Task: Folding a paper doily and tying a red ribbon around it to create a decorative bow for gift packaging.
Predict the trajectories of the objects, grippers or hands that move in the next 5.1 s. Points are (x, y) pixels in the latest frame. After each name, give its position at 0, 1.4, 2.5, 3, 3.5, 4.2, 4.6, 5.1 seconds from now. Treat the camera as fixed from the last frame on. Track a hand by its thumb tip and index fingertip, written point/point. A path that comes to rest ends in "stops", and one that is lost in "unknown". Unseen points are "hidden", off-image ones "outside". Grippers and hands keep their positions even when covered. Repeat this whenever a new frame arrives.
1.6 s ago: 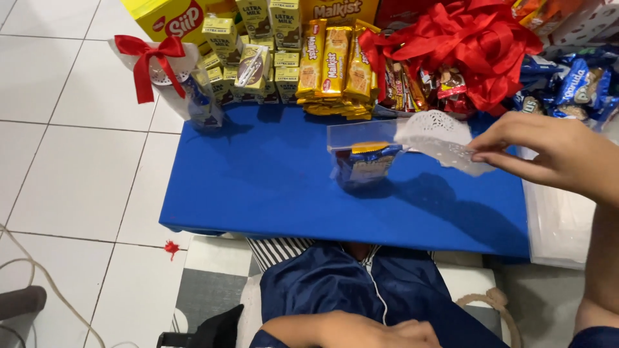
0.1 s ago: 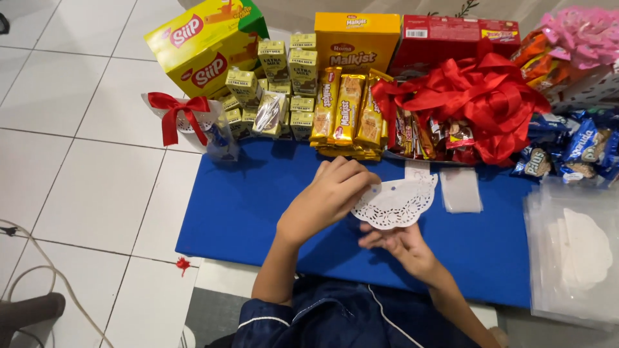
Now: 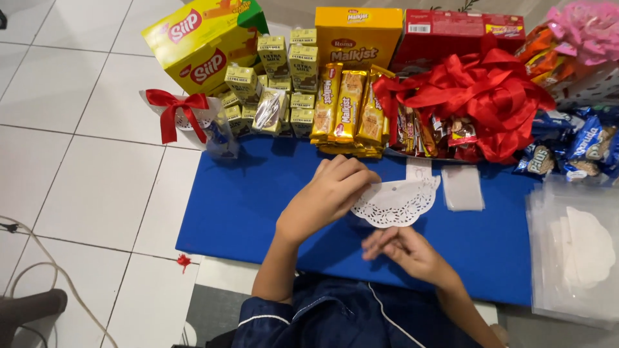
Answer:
white paper doily: (395, 201) (384, 192) (388, 197) stops
red satin ribbon strip: hidden hidden (472, 83) hidden hidden (410, 260) (414, 247) (400, 253)
left hand: (370, 183)/(375, 182) (362, 193)/(370, 184) (303, 228)/(289, 192) (315, 233)/(313, 203) (408, 308)/(425, 269) (334, 274)/(344, 265) (392, 263)/(399, 243) (402, 242)/(399, 251)
right hand: (388, 249)/(382, 242) (404, 196)/(406, 180) (491, 90)/(481, 79) unknown

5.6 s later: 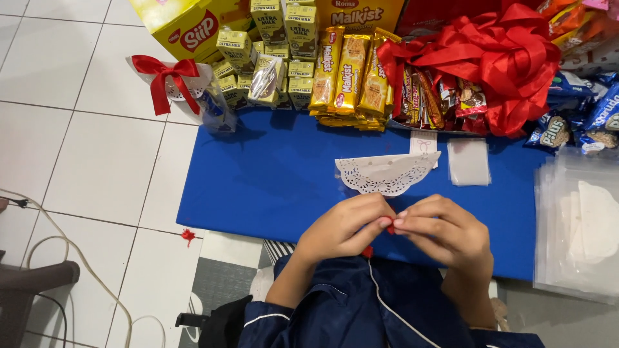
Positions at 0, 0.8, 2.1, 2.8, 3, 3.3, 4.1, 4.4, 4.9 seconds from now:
white paper doily: (386, 173) (386, 173) (386, 173) (387, 175) (385, 175) (384, 181) (382, 190) (374, 191) (372, 188)
red satin ribbon strip: (391, 227) (387, 218) (383, 222) (376, 208) (377, 207) (378, 206) (391, 206) stops
left hand: (387, 217)/(392, 227) (385, 220)/(385, 219) (384, 218)/(390, 218) (371, 170)/(383, 151) (373, 171)/(383, 155) (371, 178)/(379, 164) (378, 188)/(389, 172) (366, 166)/(382, 170) (380, 172)/(384, 171)
right hand: (399, 227)/(398, 224) (393, 225)/(394, 220) (395, 219)/(395, 211) (406, 179)/(410, 184) (404, 174)/(409, 180) (399, 174)/(404, 178) (394, 182)/(402, 186) (390, 181)/(396, 184) (388, 178)/(391, 177)

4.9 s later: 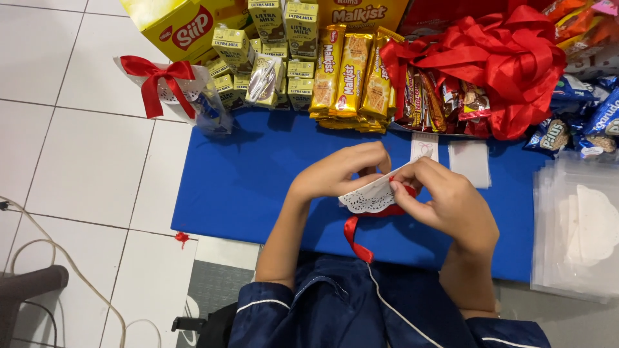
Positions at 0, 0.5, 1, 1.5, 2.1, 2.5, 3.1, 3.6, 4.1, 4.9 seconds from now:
white paper doily: (377, 192) (375, 187) (374, 189) (373, 188) (377, 187) (375, 186) (375, 186) (375, 186) (381, 180) (391, 189)
clear plastic bag of snacks: hidden hidden hidden (364, 192) (367, 200) (363, 198) (363, 198) (363, 198) (365, 202) (371, 209)
left hand: (385, 175)/(388, 174) (368, 160)/(366, 166) (379, 172)/(381, 164) (359, 152)/(357, 163) (334, 154)/(338, 155) (352, 207)/(336, 177) (354, 153)/(350, 165) (350, 157)/(361, 154) (352, 189)/(361, 175) (358, 190)/(362, 185)
right hand: (394, 182)/(397, 181) (404, 168)/(398, 159) (400, 172)/(393, 161) (389, 184)/(390, 156) (392, 171)/(391, 149) (380, 163)/(372, 146) (368, 157)/(367, 155) (369, 152)/(365, 148) (373, 156)/(364, 159) (380, 177)/(373, 175)

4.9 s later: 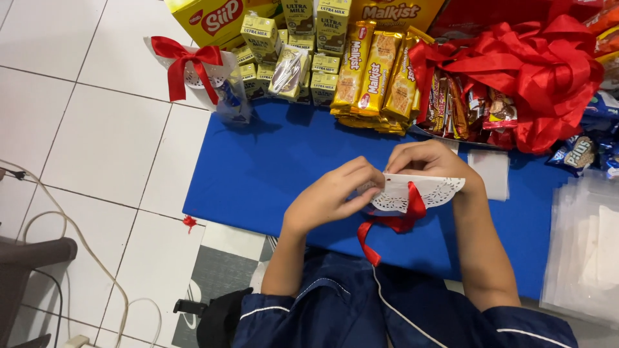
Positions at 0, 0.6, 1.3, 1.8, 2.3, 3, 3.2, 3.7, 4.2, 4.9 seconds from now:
white paper doily: (410, 191) (408, 191) (408, 191) (408, 192) (410, 192) (414, 200) (416, 201) (416, 204) (417, 203) (413, 194)
red satin ribbon strip: (413, 211) (412, 211) (411, 210) (411, 211) (410, 211) (412, 217) (416, 219) (414, 223) (413, 220) (419, 213)
left hand: (377, 190)/(381, 186) (376, 190)/(382, 183) (377, 190)/(384, 177) (378, 189)/(386, 176) (385, 179)/(384, 179) (392, 181)/(395, 178) (398, 184)/(400, 180) (395, 186)/(402, 182) (395, 183)/(398, 178) (385, 206)/(380, 182)
right hand: (398, 179)/(391, 176) (394, 178)/(390, 174) (394, 172)/(390, 161) (396, 178)/(392, 178) (399, 171)/(395, 161) (418, 175)/(407, 155) (410, 183)/(409, 158) (411, 190)/(410, 163) (414, 184)/(409, 164) (435, 220)/(443, 193)

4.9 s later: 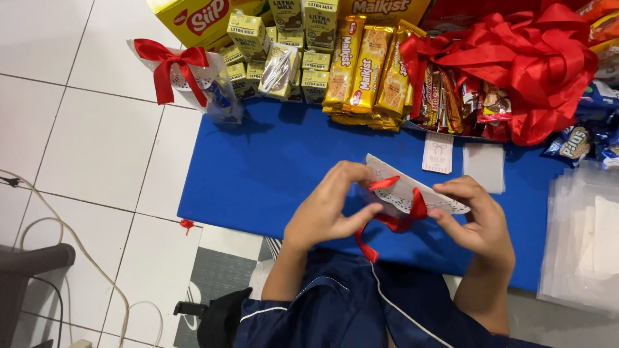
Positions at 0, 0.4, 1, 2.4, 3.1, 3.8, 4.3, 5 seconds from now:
white paper doily: (408, 191) (400, 191) (401, 195) (390, 192) (396, 193) stops
red satin ribbon strip: (412, 213) (407, 213) (406, 214) (376, 202) (391, 198) (386, 196) stops
left hand: (378, 206)/(372, 181) (364, 183)/(373, 179) (383, 186)/(394, 172) (377, 208)/(382, 201) (390, 205)/(401, 194) (384, 183)/(394, 162) (389, 175)/(397, 168) (385, 187)/(395, 165)
right hand: (430, 218)/(438, 190) (424, 200)/(427, 185) (423, 204)/(426, 192) (400, 190)/(402, 190) (421, 182)/(422, 178) (408, 197)/(405, 190) (410, 190)/(409, 185) (403, 198)/(402, 194)

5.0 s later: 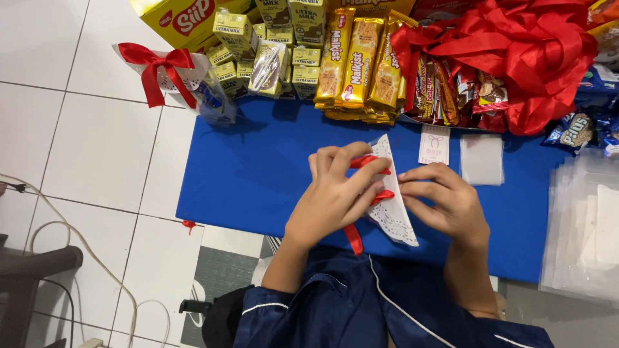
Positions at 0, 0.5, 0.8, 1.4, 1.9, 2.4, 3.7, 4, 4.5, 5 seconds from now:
left hand: (379, 183)/(389, 161) (372, 180)/(392, 168) (359, 176)/(394, 165) (378, 178)/(387, 170) (378, 176)/(383, 171) (362, 176)/(395, 164) (375, 180)/(389, 167) (363, 184)/(390, 166) (373, 183)/(384, 168) (374, 182)/(389, 167)
right hand: (400, 193)/(399, 189) (403, 178)/(404, 174) (402, 185)/(402, 178) (400, 187)/(401, 185) (402, 183)/(403, 182) (408, 178)/(410, 174) (403, 175)/(402, 173) (408, 168)/(406, 165) (406, 186)/(406, 183) (406, 169)/(404, 167)

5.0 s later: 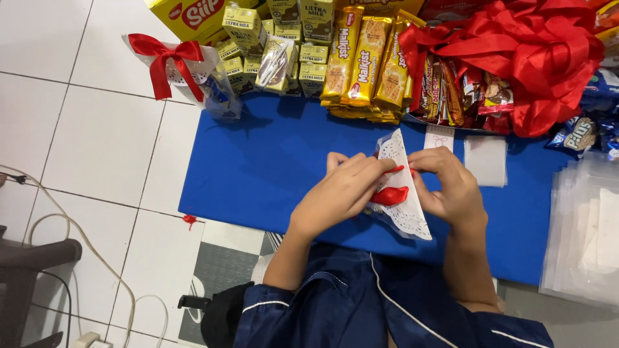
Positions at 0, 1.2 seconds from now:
white paper doily: (401, 186) (388, 186)
red satin ribbon strip: (389, 195) (374, 196)
left hand: (379, 180)/(395, 165) (335, 174)/(365, 149)
right hand: (411, 168)/(410, 165) (405, 182)/(401, 181)

